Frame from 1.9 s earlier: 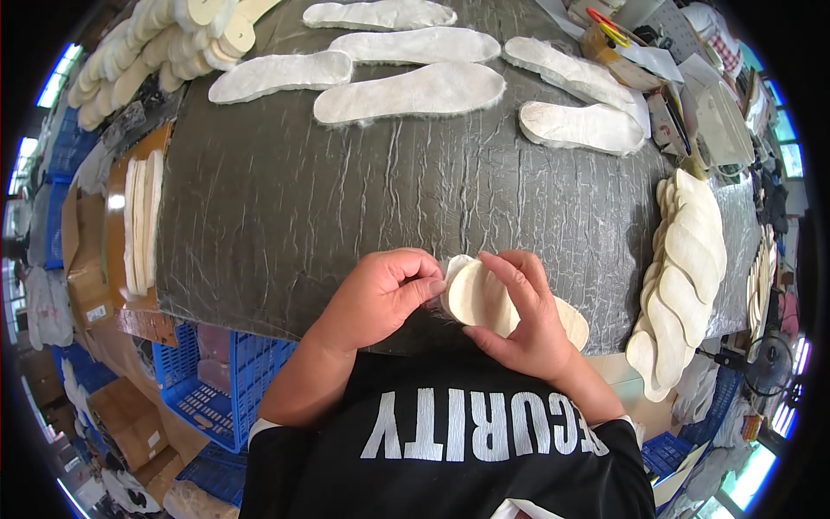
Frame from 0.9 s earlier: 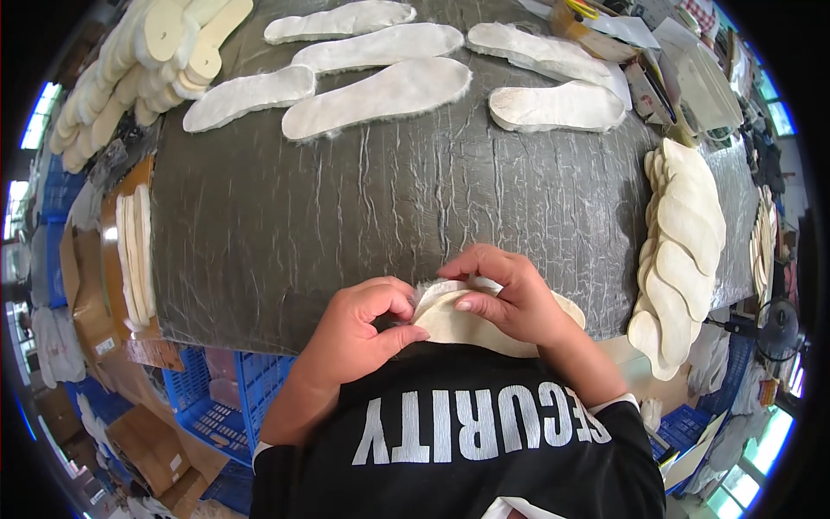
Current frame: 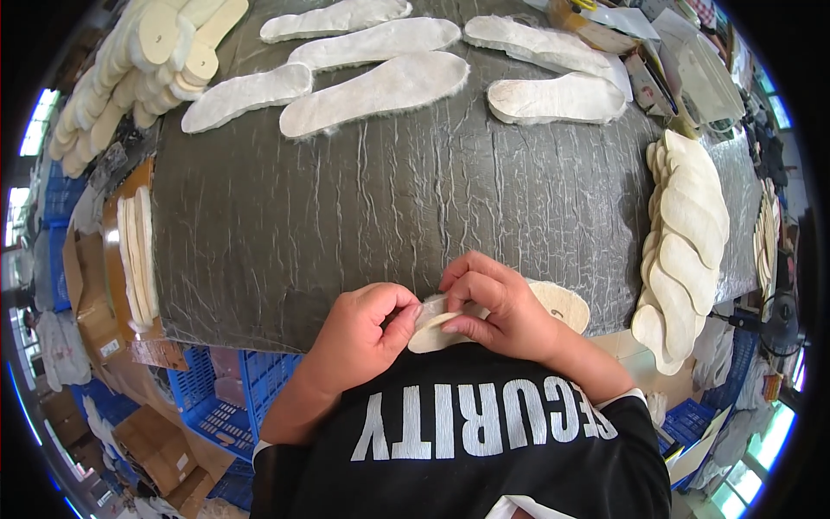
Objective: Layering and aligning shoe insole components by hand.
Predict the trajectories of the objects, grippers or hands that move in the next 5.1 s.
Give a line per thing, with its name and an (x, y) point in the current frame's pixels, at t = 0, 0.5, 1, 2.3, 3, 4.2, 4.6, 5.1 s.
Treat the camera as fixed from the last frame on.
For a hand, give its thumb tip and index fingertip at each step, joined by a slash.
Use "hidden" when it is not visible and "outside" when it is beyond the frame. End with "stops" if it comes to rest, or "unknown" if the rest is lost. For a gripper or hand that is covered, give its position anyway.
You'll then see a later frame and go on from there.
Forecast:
left hand: (415, 312)/(411, 310) (416, 317)/(409, 316) (430, 347)/(413, 332) (420, 323)/(416, 329) (424, 337)/(419, 335) (420, 322)/(420, 319) (427, 344)/(418, 329) (425, 335)/(414, 333)
right hand: (444, 327)/(458, 306) (435, 321)/(453, 309) (433, 325)/(451, 315) (452, 358)/(466, 330) (458, 383)/(459, 366) (455, 347)/(459, 332) (448, 317)/(448, 302) (447, 324)/(442, 317)

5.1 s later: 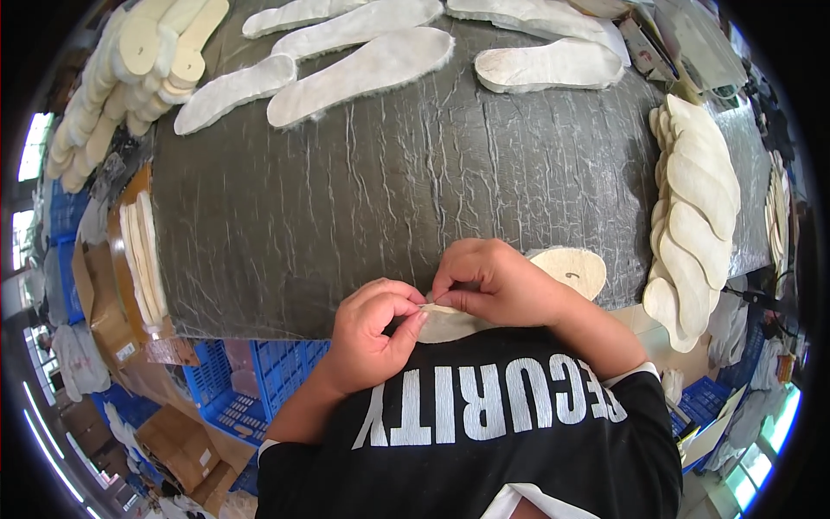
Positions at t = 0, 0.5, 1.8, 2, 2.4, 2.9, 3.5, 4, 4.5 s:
cream insole with white fur layer: (511, 298) (503, 302) (494, 300) (499, 291) (495, 221) (470, 184) (502, 298) (494, 320) (470, 307)
left hand: (423, 314)/(412, 313) (415, 324)/(399, 324) (440, 308)/(431, 289) (439, 313)/(445, 281) (394, 229)/(445, 192) (431, 198)/(417, 142) (434, 250)/(449, 239) (422, 314)/(435, 304) (392, 292)/(386, 264)
right hand: (445, 302)/(440, 295) (474, 313)/(466, 278) (518, 283)/(523, 248) (518, 276)/(519, 244) (495, 255)/(476, 174) (525, 123)/(440, 126) (457, 232)/(439, 246) (443, 295)/(446, 291) (459, 281)/(451, 275)

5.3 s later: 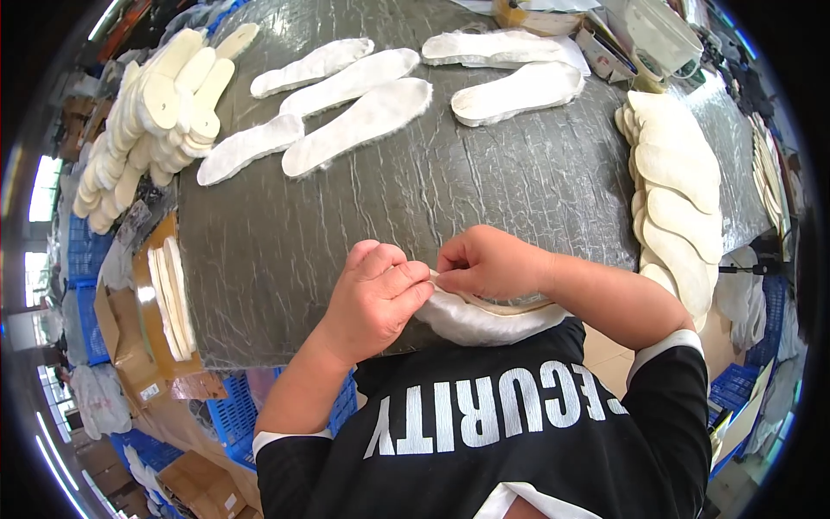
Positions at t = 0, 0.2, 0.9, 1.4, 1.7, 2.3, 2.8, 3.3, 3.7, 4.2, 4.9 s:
cream insole with white fur layer: (482, 317) (486, 312) (489, 315) (483, 297) (463, 298) (471, 302) (460, 303) (469, 300) (474, 307) (465, 297) (466, 294)
left hand: (418, 300)/(427, 289) (419, 305)/(423, 297) (424, 318)/(425, 313) (432, 339)/(407, 288) (420, 344)/(405, 326) (427, 320)/(408, 312) (425, 316)/(418, 297) (441, 313)/(426, 303) (448, 327)/(441, 319) (449, 313)/(436, 307) (431, 284)/(426, 281)
right hand: (442, 287)/(452, 291) (445, 279)/(452, 280) (426, 276)/(431, 273) (426, 244)/(427, 243) (462, 267)/(451, 259) (508, 295)/(482, 269) (476, 300)/(465, 266) (480, 274)/(473, 268) (453, 297)/(470, 298) (445, 275)/(454, 279) (517, 325)/(461, 274)

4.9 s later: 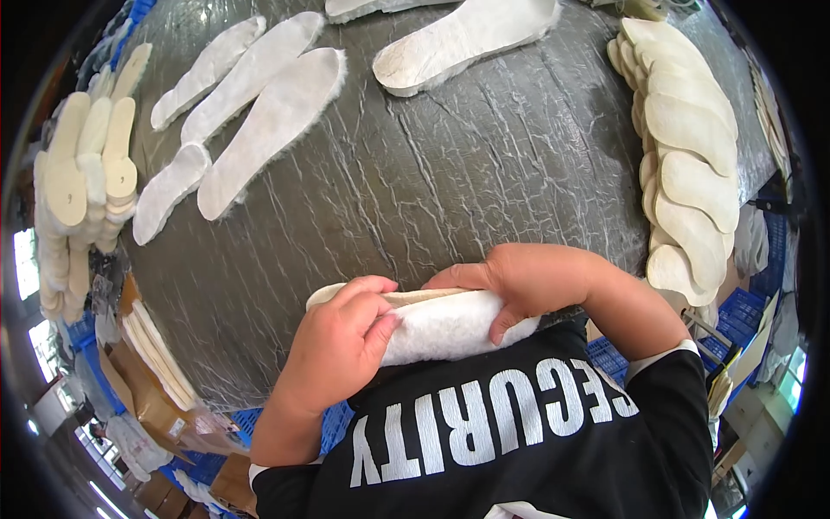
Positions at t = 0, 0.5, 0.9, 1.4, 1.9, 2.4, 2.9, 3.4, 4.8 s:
cream insole with white fur layer: (434, 322) (431, 325) (425, 334) (429, 331) (430, 338) (433, 330) (433, 325) (435, 325) (479, 299)
left hand: (389, 322)/(384, 317) (408, 329)/(392, 328) (393, 353)/(379, 329) (389, 357)/(375, 351) (388, 344)/(378, 344) (392, 344)/(386, 348) (398, 339)/(391, 338) (402, 340)/(397, 339) (412, 314)/(417, 305)
right hand: (500, 345)/(427, 293) (492, 355)/(434, 307) (467, 330)/(457, 307) (473, 332)/(450, 308) (487, 332)/(454, 318) (493, 318)/(464, 301) (468, 325)/(470, 306) (472, 315)/(481, 307) (411, 312)/(368, 260)

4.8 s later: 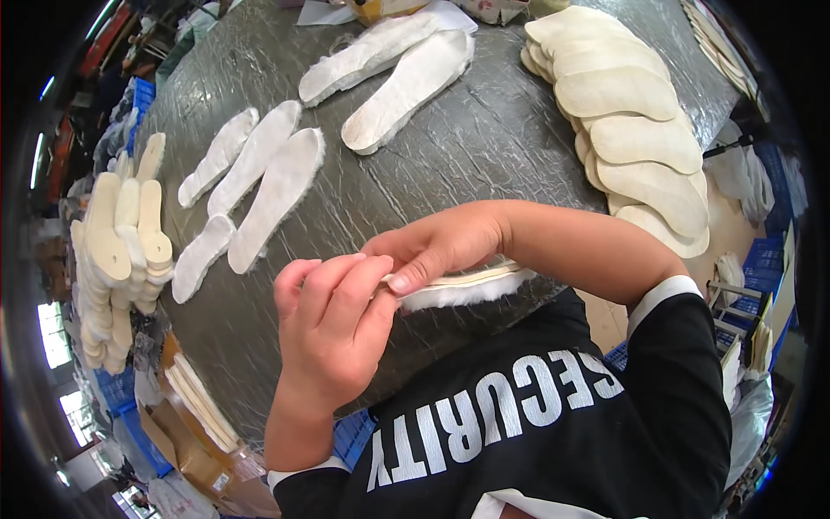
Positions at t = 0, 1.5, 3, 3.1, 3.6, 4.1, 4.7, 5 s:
cream insole with white fur layer: (441, 285) (398, 328) (412, 323) (411, 322) (407, 323) (408, 326) (422, 331) (422, 329)
left hand: (385, 301)/(384, 290) (340, 351)/(333, 354) (381, 321)/(369, 311) (382, 325)/(369, 316) (388, 330)/(378, 329) (388, 328)/(382, 328) (398, 342)/(386, 334) (395, 340)/(383, 336)
right hand: (387, 303)/(360, 280) (463, 314)/(439, 270) (449, 317)/(432, 299) (449, 316)/(433, 297) (455, 317)/(432, 299) (459, 322)/(437, 305) (455, 321)/(442, 308) (458, 315)/(447, 304)

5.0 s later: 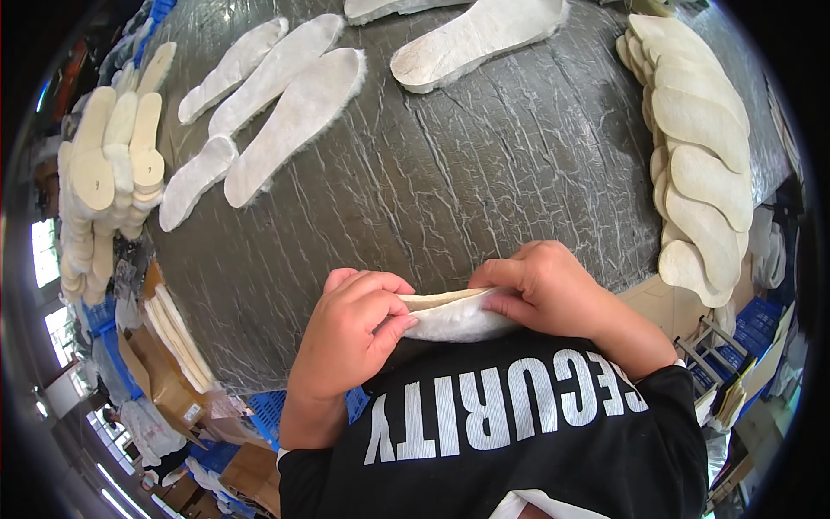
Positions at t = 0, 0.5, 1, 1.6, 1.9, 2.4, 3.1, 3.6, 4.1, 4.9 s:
cream insole with white fur layer: (444, 314) (450, 316) (451, 317) (438, 251) (422, 232) (443, 195) (458, 201) (491, 305) (494, 315) (488, 325)
left hand: (411, 321)/(399, 315) (424, 322)/(417, 321) (427, 326)/(421, 323) (394, 290)/(399, 296) (393, 258)/(396, 264) (402, 286)/(386, 274) (407, 276)/(392, 271) (419, 335)/(414, 331) (433, 337)/(438, 330) (428, 324)/(423, 314)
right hand: (487, 306)/(477, 291) (473, 323)/(471, 296) (482, 325)/(479, 306) (494, 330)/(485, 229) (449, 319)/(414, 175) (425, 217)/(426, 175) (451, 219)/(455, 186) (514, 364)/(523, 326) (459, 302)/(470, 297) (461, 319)/(457, 313)

